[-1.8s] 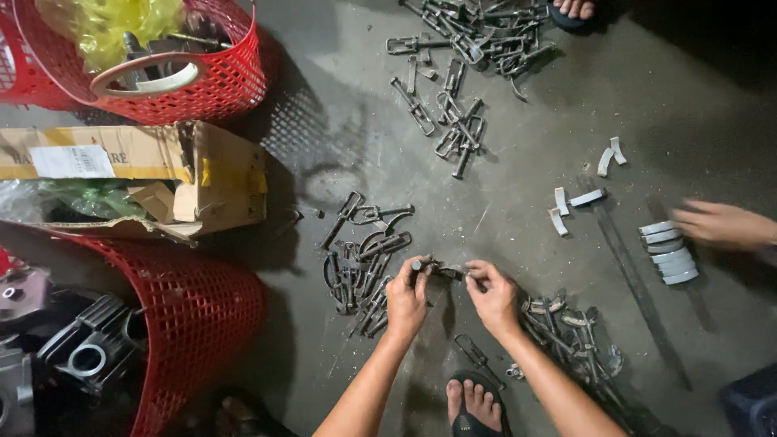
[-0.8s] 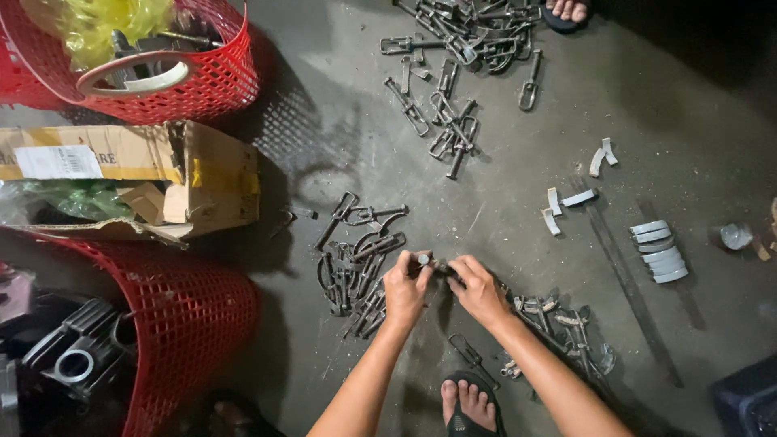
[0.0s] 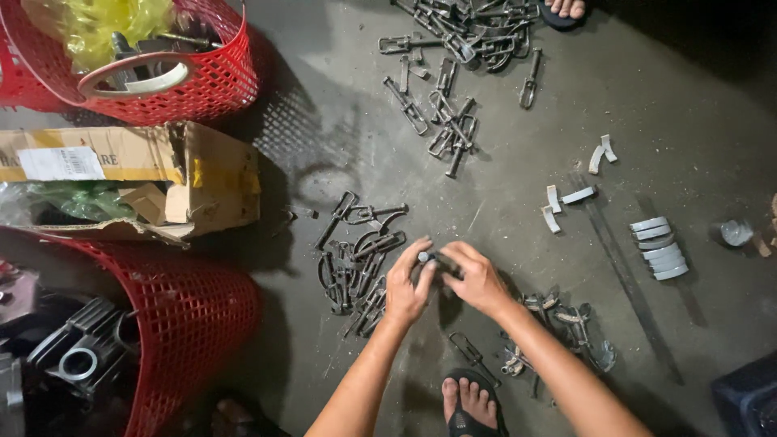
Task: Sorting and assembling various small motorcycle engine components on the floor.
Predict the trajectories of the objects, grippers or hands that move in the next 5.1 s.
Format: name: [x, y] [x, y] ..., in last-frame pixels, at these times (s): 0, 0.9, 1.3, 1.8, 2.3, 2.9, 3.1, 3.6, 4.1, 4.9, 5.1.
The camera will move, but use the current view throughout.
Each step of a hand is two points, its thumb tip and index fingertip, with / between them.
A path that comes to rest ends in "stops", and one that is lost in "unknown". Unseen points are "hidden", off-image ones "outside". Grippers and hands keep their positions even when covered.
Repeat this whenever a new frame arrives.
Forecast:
metal screw clamp with curved brake shoe: [437, 261] [444, 275] [424, 314] outside outside outside outside outside outside outside outside
left hand: [431, 264]/[426, 244] [439, 274]/[425, 260] [431, 333]/[411, 299] outside outside outside outside outside outside outside outside
right hand: [445, 273]/[444, 248] [458, 289]/[464, 277] [437, 328]/[444, 307] outside outside outside outside outside outside outside outside

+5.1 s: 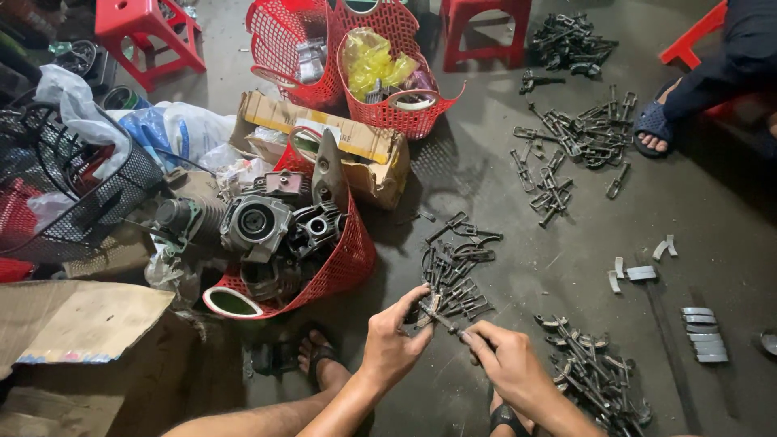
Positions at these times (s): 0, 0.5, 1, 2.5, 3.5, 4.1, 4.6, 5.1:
metal screw clamp with curved brake shoe: [438, 318] [436, 315] [440, 315] [446, 328] [443, 348] [448, 353] [448, 353] [454, 347]
left hand: [429, 323]/[425, 287] [427, 319]/[421, 283] [428, 321]/[422, 285] [438, 343]/[429, 278] [433, 358]/[440, 323] [437, 360]/[447, 329] [436, 362]/[445, 331] [438, 366]/[446, 313]
right hand: [465, 341]/[472, 342] [460, 341]/[470, 332] [460, 342]/[468, 320] [454, 357]/[465, 353] [455, 338]/[453, 324] [453, 339]/[453, 332] [453, 339]/[450, 333] [462, 328]/[457, 327]

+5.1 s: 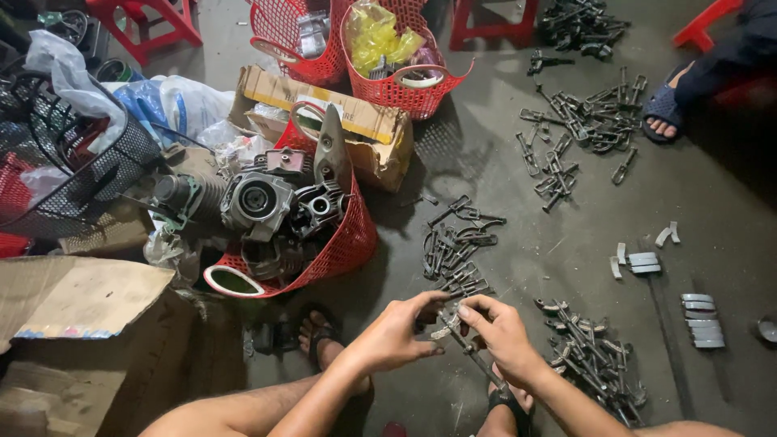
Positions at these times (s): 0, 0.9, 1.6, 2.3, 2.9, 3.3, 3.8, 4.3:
metal screw clamp with curved brake shoe: [455, 330] [421, 331] [442, 315] [441, 321] [441, 319] [439, 312] [437, 317] [450, 330]
left hand: [440, 348]/[448, 297] [433, 323]/[420, 281] [434, 331]/[429, 308] [426, 335]/[423, 330] [424, 331]/[420, 327] [439, 341]/[426, 312] [435, 335]/[423, 303] [437, 350]/[438, 318]
right hand: [463, 312]/[458, 311] [454, 362]/[464, 358] [474, 331]/[470, 359] [470, 332]/[473, 353] [470, 329]/[469, 353] [469, 327]/[469, 349] [465, 327]/[448, 307] [460, 320]/[453, 309]

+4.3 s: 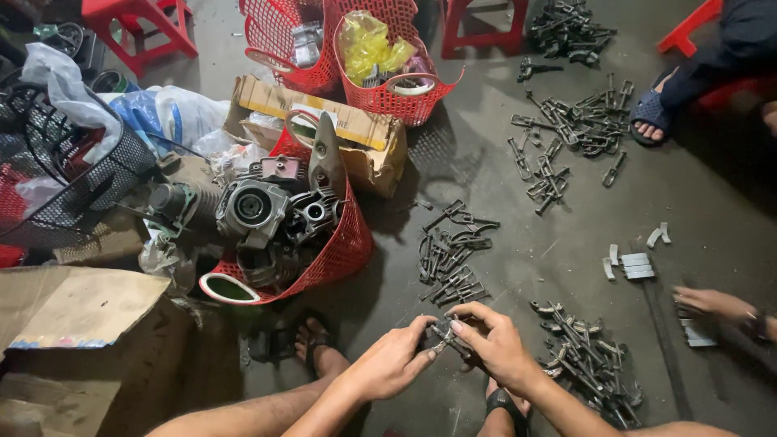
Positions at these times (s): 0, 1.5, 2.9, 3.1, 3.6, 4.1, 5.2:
metal screw clamp with curved brake shoe: [446, 336] [432, 325] [426, 343] [438, 327] [437, 318] [435, 306] [431, 336]
metal loop clamp with long bolt: [517, 350] [517, 350] [517, 350] [516, 346] [514, 341] [510, 277] [466, 336]
left hand: [432, 356]/[433, 324] [422, 340]/[417, 307] [418, 335]/[422, 288] [421, 329]/[431, 287] [419, 314]/[417, 273] [421, 311]/[415, 276] [425, 345]/[442, 342]
right hand: [455, 325]/[449, 315] [439, 359]/[449, 345] [452, 365]/[460, 359] [467, 317]/[464, 340] [512, 345]/[530, 338] [500, 275]/[505, 269] [450, 335]/[467, 324]

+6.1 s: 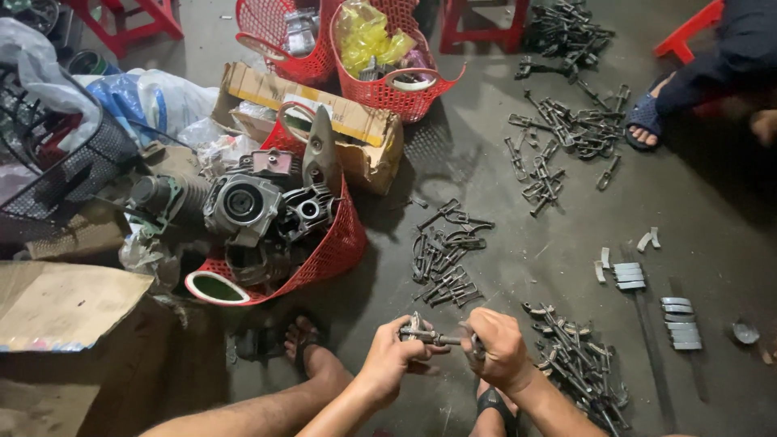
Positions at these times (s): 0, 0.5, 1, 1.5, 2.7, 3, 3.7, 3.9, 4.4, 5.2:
metal screw clamp with curved brake shoe: [432, 337] [432, 333] [431, 331] [430, 333] [432, 315] [452, 281] [554, 319] hidden hidden hidden
metal loop clamp with long bolt: [475, 344] [486, 328] [482, 326] [485, 325] [493, 338] [508, 299] [573, 325] [562, 325] [489, 308] [492, 323]
dark metal screw clamp: [438, 215] [438, 215] [438, 215] [438, 215] [438, 215] [438, 215] [438, 215] [438, 215] [437, 203] [458, 279]
left hand: [426, 349]/[432, 332] [427, 343]/[427, 315] [423, 341]/[426, 319] [423, 338]/[421, 316] [413, 332]/[397, 274] [406, 341]/[406, 297] [368, 360]/[369, 342] [402, 296]/[395, 275] [423, 225]/[411, 220] [434, 289]/[430, 286]
right hand: [462, 330]/[474, 332] [472, 314]/[478, 321] [469, 311]/[474, 319] [472, 309]/[473, 322] [465, 337]/[464, 329] [489, 300]/[493, 292] [566, 326]/[577, 322] [555, 323]/[564, 316] [488, 313]/[493, 298] [626, 292]/[631, 277]

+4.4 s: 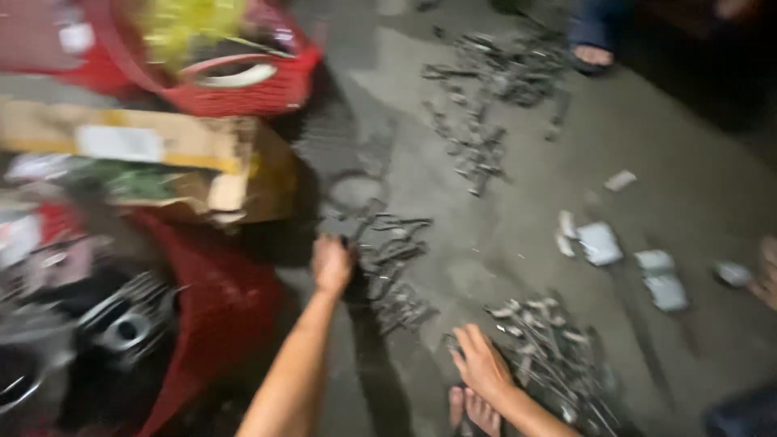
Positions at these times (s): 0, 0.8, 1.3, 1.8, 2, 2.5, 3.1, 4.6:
metal loop clamp with long bolt: [454, 345] [460, 363] stops
dark metal screw clamp: [358, 228] [399, 340] [415, 307] [414, 285] [413, 285] [424, 289] [424, 292] [421, 295]
curved silver brake shoe: hidden [594, 263] [599, 276] [453, 298] [447, 293] [446, 294] [446, 296] hidden
curved pale brake lining strip: [565, 244] [565, 244] [565, 244] [565, 244] [565, 244] [565, 244] [549, 258] hidden
left hand: [355, 249]/[339, 246] [380, 342]/[376, 336] [396, 301]/[398, 297] [401, 280]/[400, 280] [406, 282]/[404, 280] [419, 292]/[414, 287] [418, 292]/[414, 288] [422, 298]/[418, 291]
right hand: [454, 353]/[456, 331] [615, 273]/[619, 254] [622, 285]/[626, 272] [467, 311]/[475, 301] [459, 305]/[466, 297] [457, 310]/[463, 293] [548, 271]/[560, 269] [408, 256]/[393, 246]

